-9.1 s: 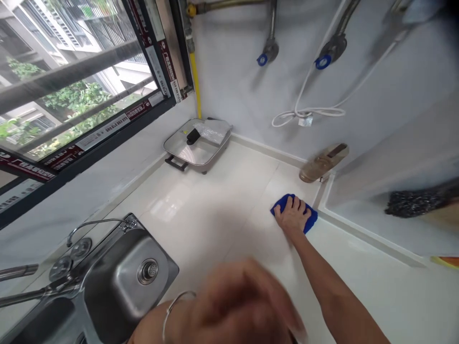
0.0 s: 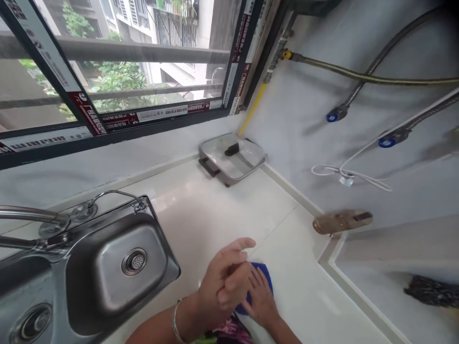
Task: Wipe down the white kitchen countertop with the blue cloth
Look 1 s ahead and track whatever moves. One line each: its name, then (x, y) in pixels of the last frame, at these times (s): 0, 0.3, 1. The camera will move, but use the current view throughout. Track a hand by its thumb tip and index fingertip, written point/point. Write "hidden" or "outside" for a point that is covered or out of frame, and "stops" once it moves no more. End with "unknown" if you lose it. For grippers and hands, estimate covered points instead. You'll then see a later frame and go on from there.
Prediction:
blue cloth: (254, 289) (249, 264) (241, 221)
left hand: (245, 258)/(254, 249) (235, 247)/(238, 237) (202, 228)/(205, 245)

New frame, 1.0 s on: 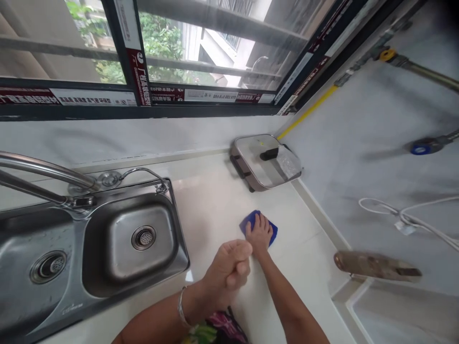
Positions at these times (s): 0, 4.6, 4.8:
blue cloth: (259, 229) hidden (250, 293)
left hand: (251, 245)/(243, 259) outside/(262, 327) (253, 321)/(258, 305)

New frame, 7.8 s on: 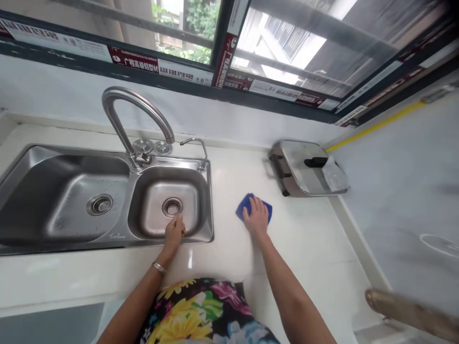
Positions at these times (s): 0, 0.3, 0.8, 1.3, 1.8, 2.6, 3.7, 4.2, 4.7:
blue cloth: (254, 209) (278, 252) outside outside (333, 331) (358, 287) (340, 269) (359, 259) (334, 264)
left hand: (182, 215)/(182, 229) (187, 218)/(189, 217) (215, 205)/(210, 213) (229, 207)/(225, 218) (247, 205)/(240, 209) (243, 201)/(235, 206) unknown
right hand: (246, 209)/(250, 199) (268, 247)/(276, 236) (273, 334)/(292, 326) (283, 331)/(298, 320) (323, 313)/(336, 311) (348, 274)/(358, 272) (333, 256)/(343, 254) (352, 247)/(360, 245) (328, 251)/(339, 250)

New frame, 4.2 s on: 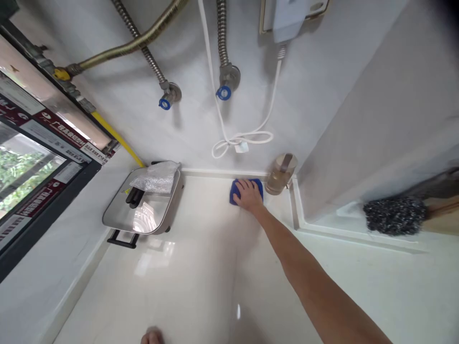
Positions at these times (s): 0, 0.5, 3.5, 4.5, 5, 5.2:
blue cloth: (246, 192) (246, 223) outside (359, 317) outside outside
right hand: (235, 194)/(236, 184) (233, 226)/(236, 210) (437, 236)/(450, 228) (331, 312)/(336, 283) outside outside

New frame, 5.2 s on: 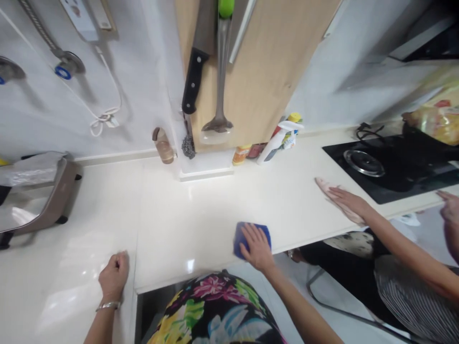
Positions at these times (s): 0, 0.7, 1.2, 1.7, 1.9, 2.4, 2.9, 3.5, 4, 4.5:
blue cloth: (252, 241) (262, 246) (216, 256) (176, 264) (171, 267) (175, 260) (156, 236) (160, 193) (165, 178) (177, 215)
left hand: (125, 254)/(121, 267) (123, 256)/(125, 262) (108, 265)/(118, 271) (140, 273)/(146, 285) (163, 274)/(168, 268) (188, 262)/(190, 246) (171, 238)/(172, 223) (171, 193)/(172, 186) (173, 177)/(176, 172) (187, 216)/(190, 210)
right hand: (243, 245)/(242, 229) (252, 248)/(257, 233) (206, 263)/(207, 244) (167, 274)/(166, 253) (174, 274)/(175, 249) (225, 253)/(225, 242) (250, 239)/(250, 229) stops

